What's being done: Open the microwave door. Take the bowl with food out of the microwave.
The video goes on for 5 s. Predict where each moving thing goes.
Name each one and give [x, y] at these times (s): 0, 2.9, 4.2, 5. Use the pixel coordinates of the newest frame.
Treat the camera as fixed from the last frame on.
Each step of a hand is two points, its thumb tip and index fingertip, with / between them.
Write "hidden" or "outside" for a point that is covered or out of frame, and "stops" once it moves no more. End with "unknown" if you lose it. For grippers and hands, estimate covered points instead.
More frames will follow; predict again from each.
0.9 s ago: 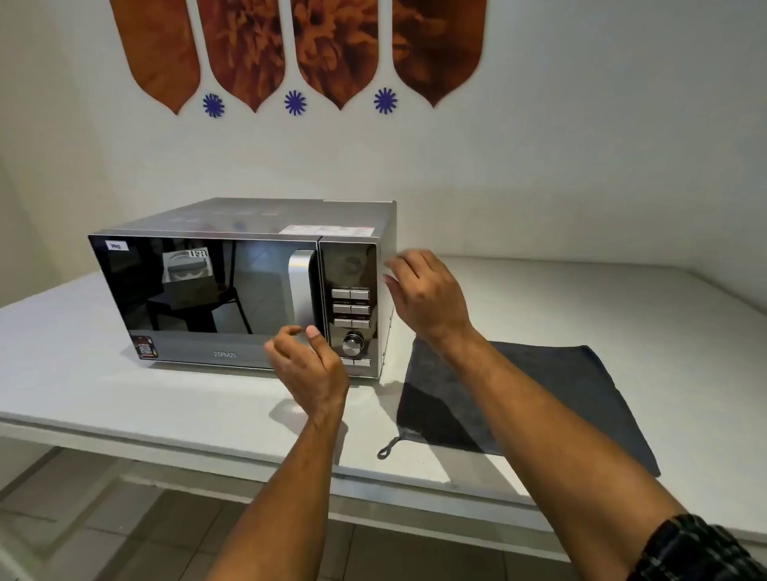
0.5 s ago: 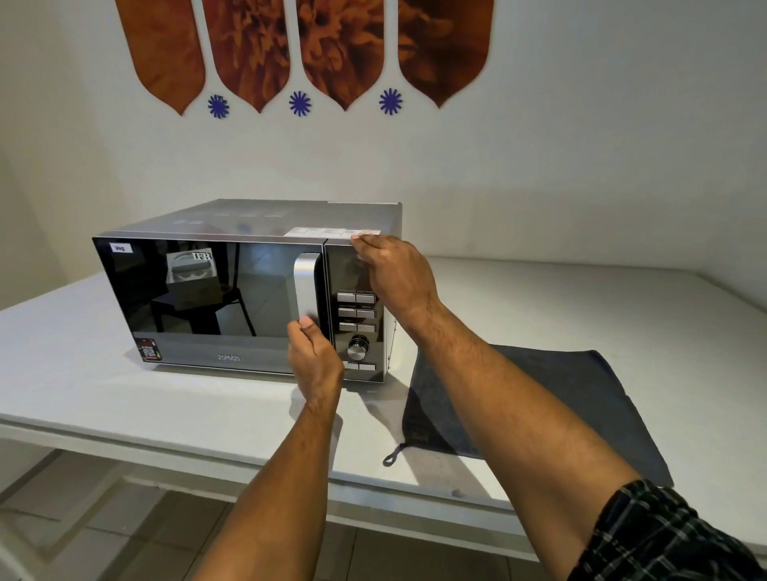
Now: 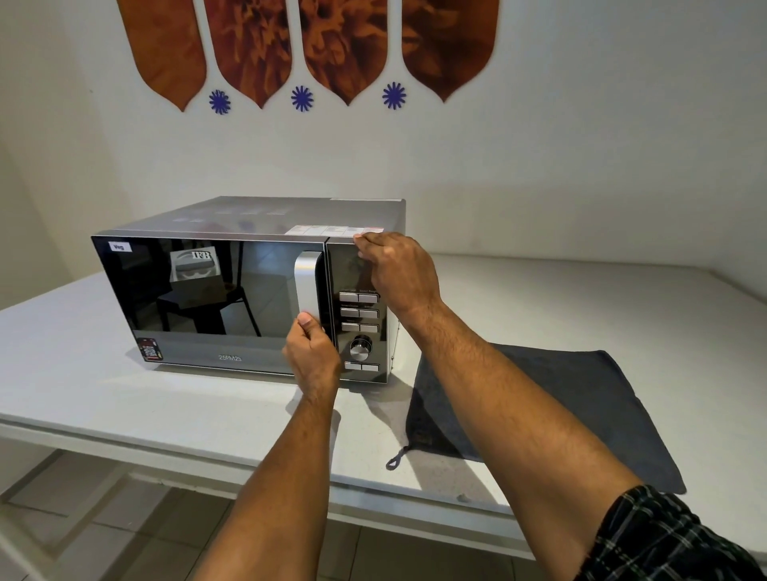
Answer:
microwave door: [219, 304] [120, 383] outside outside
left hand: [300, 313]/[323, 334] [103, 281]/[90, 280] outside [192, 294]/[206, 311]
right hand: [380, 264]/[363, 242] [157, 467]/[140, 479] [1, 486]/outside [284, 307]/[282, 307]

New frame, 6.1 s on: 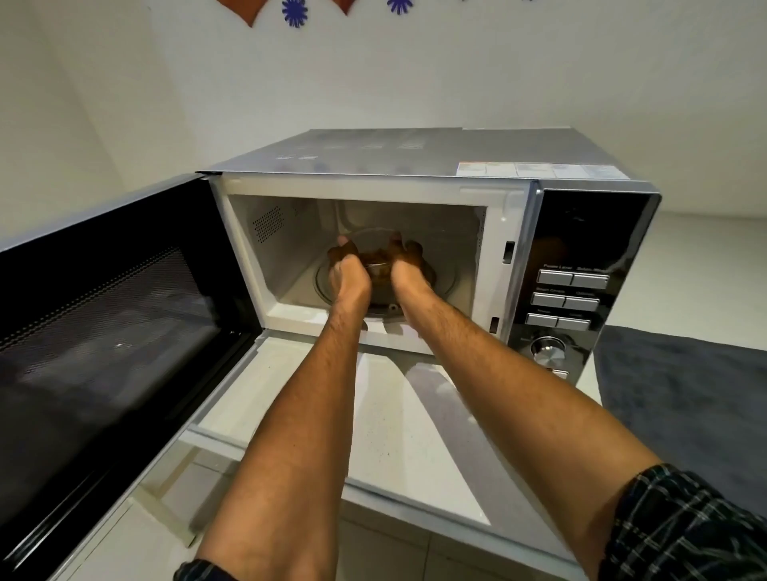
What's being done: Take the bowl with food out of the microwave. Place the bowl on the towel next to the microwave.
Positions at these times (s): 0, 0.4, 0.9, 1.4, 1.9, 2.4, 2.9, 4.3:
glass bowl with food: [376, 264] [370, 307] [427, 386] [558, 443] [650, 436] outside outside outside
left hand: [340, 242]/[366, 256] [323, 281]/[333, 284] [363, 358]/[377, 364] [492, 409]/[494, 420] [599, 394]/[581, 399] outside/[736, 370] outside/[761, 360] [478, 393]/[443, 404]
right hand: [395, 232]/[391, 248] [394, 274]/[405, 283] [462, 334]/[446, 347] [587, 390]/[545, 408] [688, 386]/[638, 405] outside outside [480, 412]/[476, 413]

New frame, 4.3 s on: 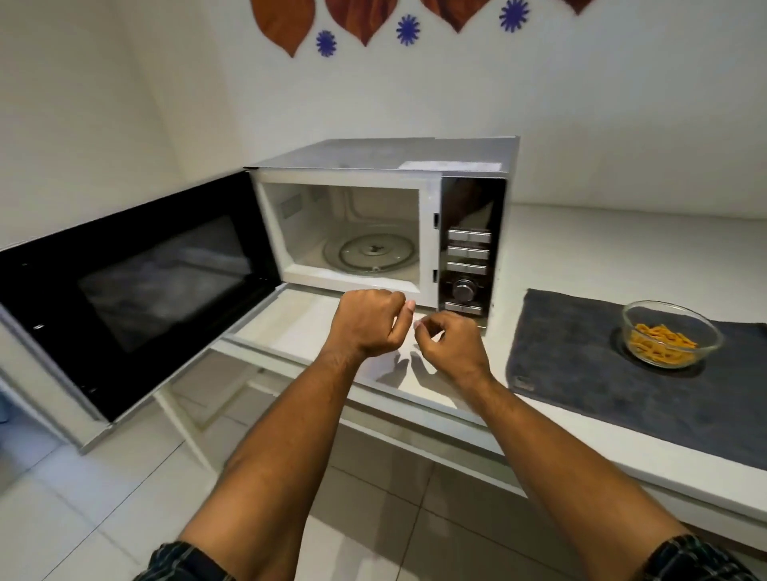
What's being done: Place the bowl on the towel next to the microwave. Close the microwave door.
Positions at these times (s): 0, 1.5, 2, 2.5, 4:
microwave door: [156, 287] [207, 262] [248, 290] [295, 283] [339, 234]
left hand: [402, 304]/[385, 315] [223, 198]/[214, 195] unknown
right hand: [411, 324]/[413, 329] [241, 362]/[218, 366] [299, 360]/[290, 359] [359, 291]/[356, 295] [430, 180]/[468, 188]

